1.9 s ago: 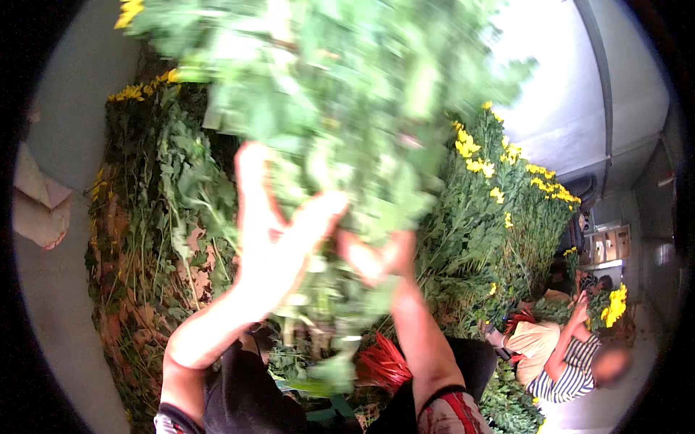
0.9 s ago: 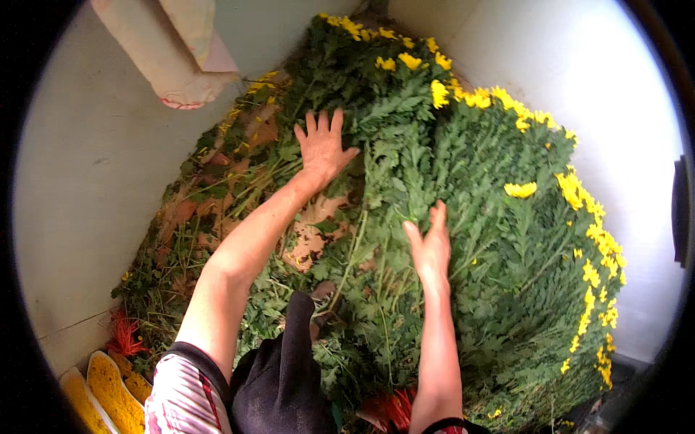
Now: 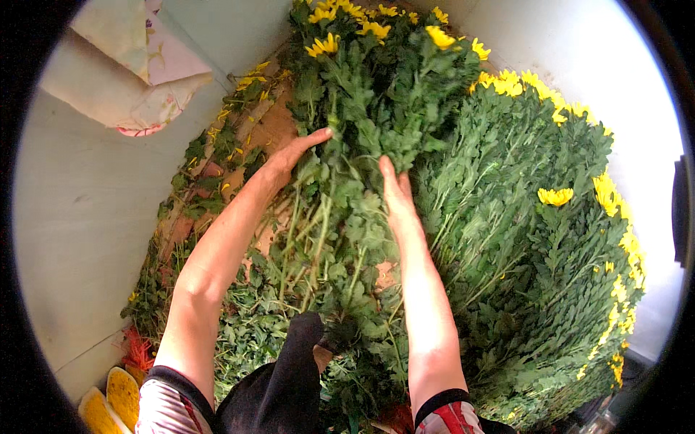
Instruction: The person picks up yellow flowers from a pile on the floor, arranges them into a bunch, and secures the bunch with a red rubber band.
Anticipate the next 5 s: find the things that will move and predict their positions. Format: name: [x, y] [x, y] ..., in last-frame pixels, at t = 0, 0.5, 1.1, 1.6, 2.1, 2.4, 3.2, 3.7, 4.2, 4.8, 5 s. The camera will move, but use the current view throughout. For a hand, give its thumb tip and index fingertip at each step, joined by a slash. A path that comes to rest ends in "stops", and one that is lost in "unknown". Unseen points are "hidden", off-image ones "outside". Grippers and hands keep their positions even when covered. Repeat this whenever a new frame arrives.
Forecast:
large bundle of yellow flowers: [353, 141] [371, 142] [474, 205] [609, 378] [568, 354] [565, 377] [553, 366] [548, 383] stops
single yellow flower stem: hidden hidden hidden hidden hidden hidden hidden hidden [456, 418] outside outside
left hand: [335, 129]/[323, 128] [334, 156]/[339, 155] [273, 254]/[283, 212] [558, 396]/[577, 329] [520, 350]/[546, 295] [540, 356]/[550, 296] [478, 369]/[518, 362] [415, 357]/[464, 346] [457, 392]/[482, 383] [447, 385]/[470, 379] [460, 400]/[483, 396]
right hand: [380, 160]/[404, 167] [361, 174]/[389, 142] [417, 266]/[505, 173] [555, 373]/[559, 354] [552, 378]/[554, 379] [578, 391]/[576, 390] [569, 388]/[590, 384] [529, 397]/[532, 393] [445, 429]/[460, 423] outside outside

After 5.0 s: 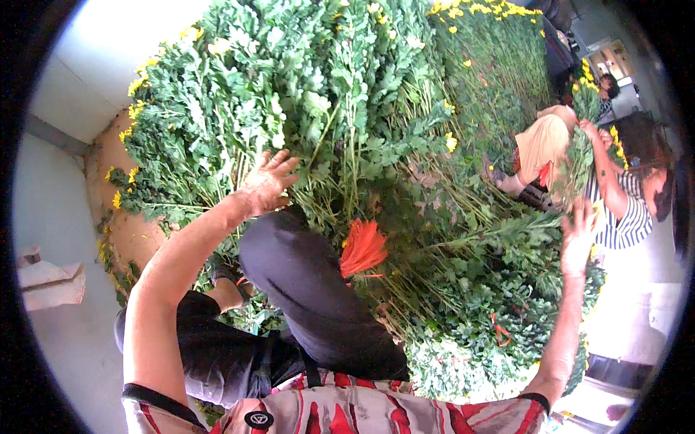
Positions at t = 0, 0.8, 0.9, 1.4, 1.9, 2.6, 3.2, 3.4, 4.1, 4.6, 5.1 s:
bundle of yellow flowers: [150, 192] [150, 192] [149, 213] [141, 213] [140, 200] [141, 226] [153, 215] [153, 218] [130, 80] [323, 47] [265, 112]
left hand: [284, 202]/[295, 177] [167, 223]/[172, 225] [170, 223]/[173, 224] [148, 217]/[150, 218] [146, 202]/[155, 201] [146, 232]/[156, 227] [149, 233]/[162, 230] [148, 229]/[162, 228] [54, 142]/[68, 101] [322, 90]/[285, 71] [283, 192]/[257, 191]
right hand: [561, 224]/[566, 219] [193, 206]/[186, 186] [193, 243]/[189, 224] [171, 199]/[165, 182] [163, 215]/[159, 201] [154, 235]/[150, 215] [149, 192]/[156, 168] [149, 228]/[153, 197] [83, 182]/[93, 113] [330, 83]/[350, 59] [291, 133]/[310, 110]

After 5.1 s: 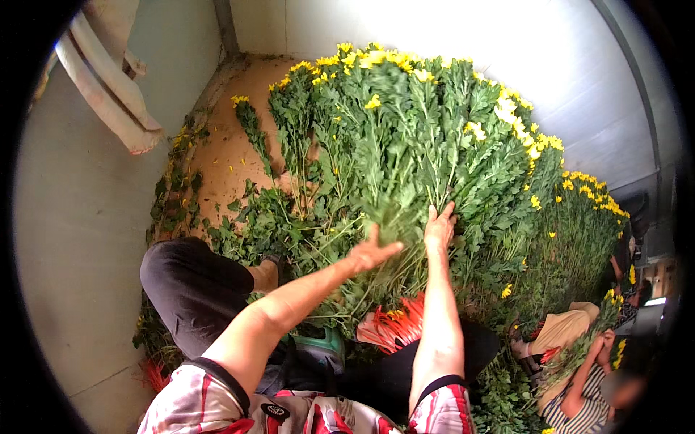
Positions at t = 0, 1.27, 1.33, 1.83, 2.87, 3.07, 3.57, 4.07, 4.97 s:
bundle of yellow flowers: [418, 174] [397, 166] [397, 166] [397, 166] [397, 166] hidden hidden hidden hidden
small bunch of yellow flowers: [261, 152] [261, 152] [261, 152] [265, 141] [312, 80] [409, 117] [495, 224] hidden hidden
leafy bunch of yellow flowers: hidden hidden hidden hidden hidden hidden hidden [474, 242] [470, 190]
left hand: [400, 246]/[370, 225] [332, 210]/[319, 202] [336, 207]/[317, 203] [272, 150]/[270, 150] [312, 102]/[304, 72] [402, 158]/[409, 116] [457, 219]/[446, 164] [426, 216]/[432, 164] [437, 238]/[427, 188]
right hand: [433, 207]/[455, 202] [409, 218]/[425, 200] [391, 218]/[403, 196] [373, 225]/[388, 196] [376, 228]/[388, 204] [427, 264]/[435, 244] [456, 348]/[452, 346] [488, 267]/[474, 279] [467, 203]/[495, 205]

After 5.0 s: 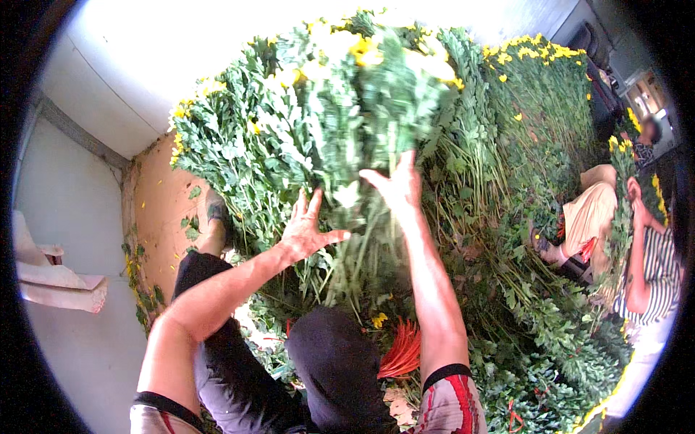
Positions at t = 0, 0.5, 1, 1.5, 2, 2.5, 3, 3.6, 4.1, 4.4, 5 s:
leafy bunch of yellow flowers: [364, 157] [373, 150] [266, 197] [266, 197] hidden hidden hidden hidden hidden hidden hidden
bouquet of yellow flowers: hidden hidden [203, 207] [227, 215] [263, 196] [241, 233] [255, 243] [236, 235] [244, 222] [252, 220] [249, 240]
single yellow flower stem: hidden hidden hidden hidden hidden hidden [394, 226] [419, 201] [373, 173] [268, 202] hidden
left hand: [354, 237]/[319, 187] [323, 283]/[314, 249] [221, 245]/[230, 214] [221, 231]/[230, 232] [243, 196]/[260, 192] [242, 242]/[232, 217] [268, 269]/[273, 261] [243, 243]/[249, 237] [258, 236]/[253, 232] [240, 238]/[247, 232] [257, 275]/[261, 257]
right hand: [371, 173]/[411, 150] [400, 173]/[418, 158] [366, 193]/[356, 173] [452, 249]/[483, 242] [334, 316]/[329, 307] [305, 326]/[307, 308] [241, 228]/[251, 211] [414, 225]/[419, 222] [390, 279]/[392, 268] [330, 308]/[328, 297] [288, 274]/[294, 249]

